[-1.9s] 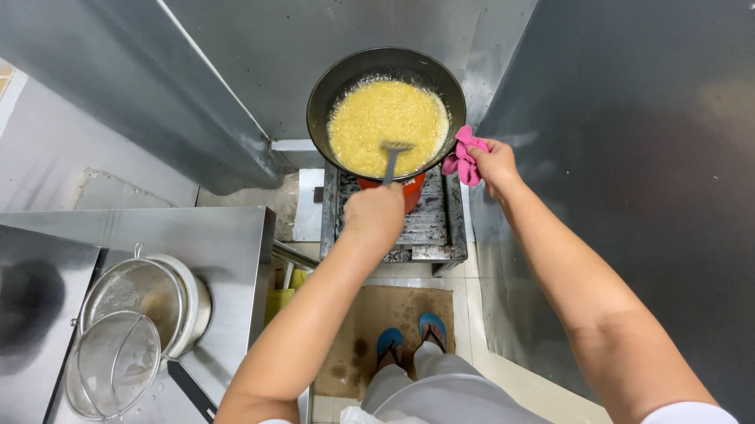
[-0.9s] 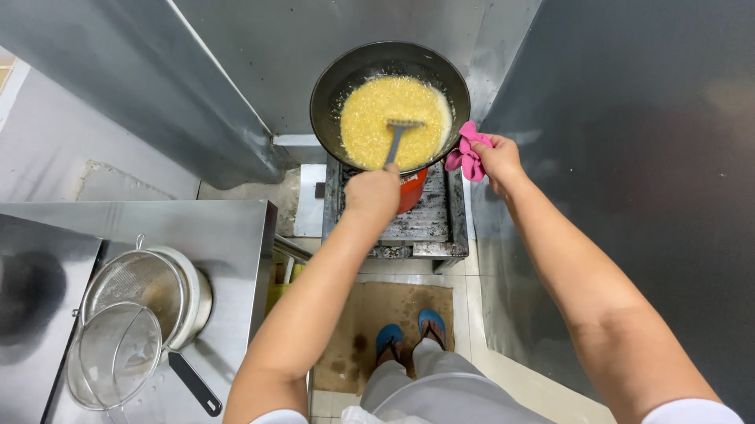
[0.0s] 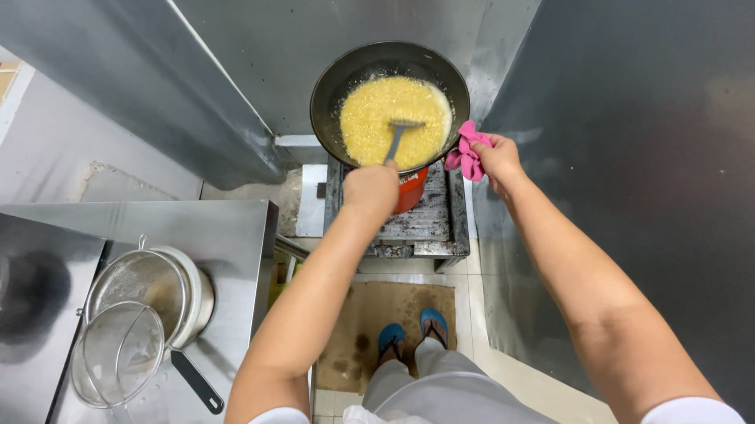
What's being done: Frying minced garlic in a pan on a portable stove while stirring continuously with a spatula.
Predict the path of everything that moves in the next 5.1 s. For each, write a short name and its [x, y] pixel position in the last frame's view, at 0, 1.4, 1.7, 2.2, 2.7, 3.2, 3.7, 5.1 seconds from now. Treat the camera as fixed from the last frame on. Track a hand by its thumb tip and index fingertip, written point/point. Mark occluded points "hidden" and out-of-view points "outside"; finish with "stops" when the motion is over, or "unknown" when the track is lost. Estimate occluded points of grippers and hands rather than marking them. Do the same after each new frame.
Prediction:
gray slotted spatula: [395, 141] [384, 139] [359, 125] [332, 138] [357, 149] [358, 134] [353, 134] [354, 155]
pink cloth: [467, 152] [466, 151] [466, 152] [465, 151] [464, 150] [464, 150] [464, 149] [490, 215]
left hand: [383, 181]/[386, 179] [374, 172]/[375, 171] [342, 151]/[345, 145] [320, 154]/[322, 153] [326, 169]/[335, 168] [343, 174]/[344, 164] [340, 179]/[341, 167] [353, 214]/[349, 198]
right hand: [471, 141]/[471, 137] [466, 141]/[466, 137] [470, 141]/[470, 138] [469, 141]/[470, 136] [468, 139]/[469, 136] [468, 139]/[468, 135] [465, 138]/[466, 135] [503, 199]/[502, 200]

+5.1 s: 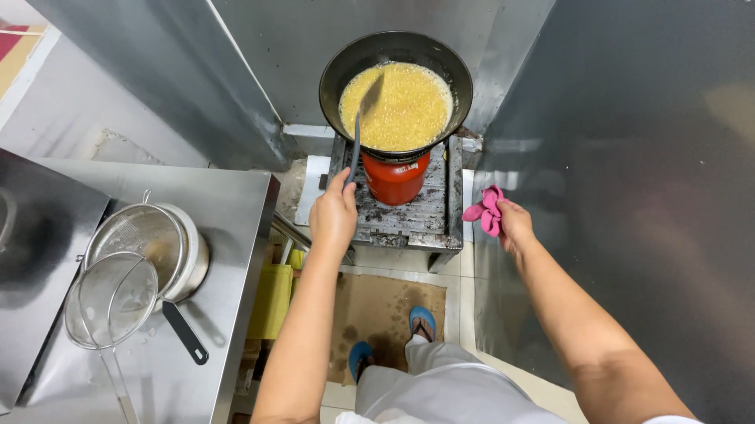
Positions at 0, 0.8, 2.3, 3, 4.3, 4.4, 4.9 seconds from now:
gray slotted spatula: [357, 130] [353, 129] [356, 123] [390, 142] [367, 129] [366, 131] [373, 137]
pink cloth: [486, 211] [484, 321] [475, 287] [502, 145] [476, 139] stops
left hand: [352, 186]/[348, 172] [345, 173]/[343, 160] [346, 181]/[344, 161] [362, 161]/[362, 171] [342, 157]/[344, 171] [338, 156]/[339, 173] [348, 156]/[349, 162]
right hand: [499, 196]/[499, 197] [500, 312]/[499, 311] [491, 277]/[486, 273] [513, 129]/[511, 128] [482, 128]/[484, 124] stops

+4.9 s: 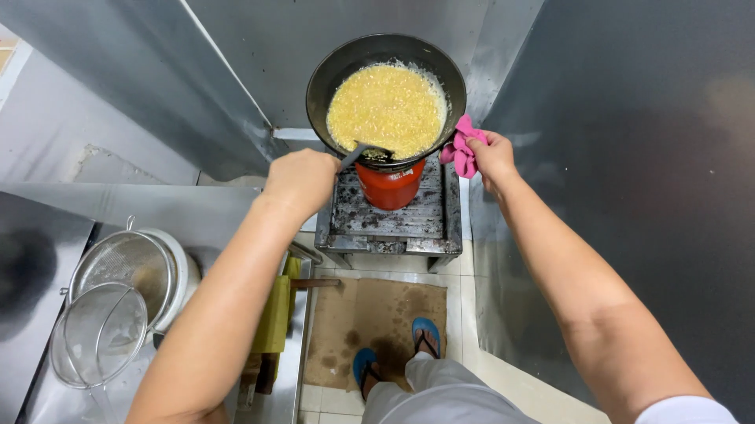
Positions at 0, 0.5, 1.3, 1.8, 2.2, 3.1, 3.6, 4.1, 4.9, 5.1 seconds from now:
gray slotted spatula: [353, 155] [376, 111] [380, 147] [343, 154] [371, 135] [363, 127] [361, 136] [369, 143] [357, 119] [358, 105]
left hand: [327, 176]/[330, 181] [356, 142]/[360, 147] [358, 177]/[360, 173] [311, 168]/[312, 168] [348, 171]/[354, 172] [352, 165]/[354, 169] [359, 178]/[360, 185] [371, 184]/[373, 194] [347, 146]/[346, 151] [330, 127]/[336, 124]

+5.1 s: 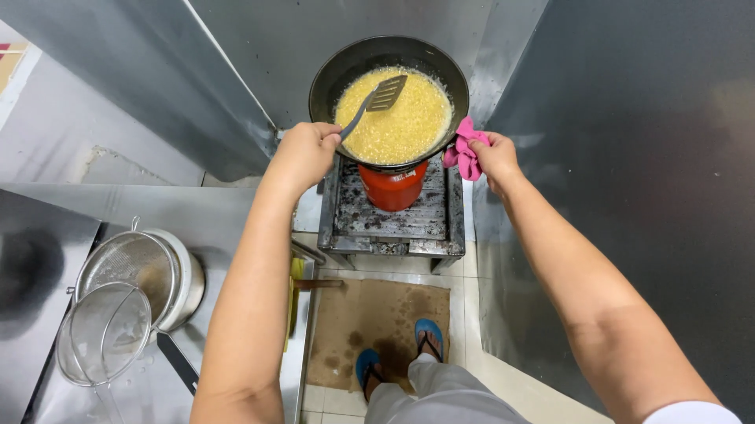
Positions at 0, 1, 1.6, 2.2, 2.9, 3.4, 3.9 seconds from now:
gray slotted spatula: [361, 112] [336, 134] [323, 131] [331, 141] [313, 227] [334, 250] [333, 253]
pink cloth: [465, 150] [476, 147] [489, 224] [477, 308] [435, 243] [430, 185] [429, 168]
left hand: [333, 135]/[339, 131] [325, 184]/[328, 169] [318, 197]/[319, 181] [317, 196]/[321, 185] [292, 306]/[303, 287] [318, 311]/[327, 295] [321, 311]/[329, 295]
right hand: [469, 140]/[469, 135] [488, 131]/[486, 131] [506, 214]/[504, 212] [491, 298]/[493, 293] [437, 226]/[442, 214] [433, 163]/[450, 158] [433, 145]/[445, 143]

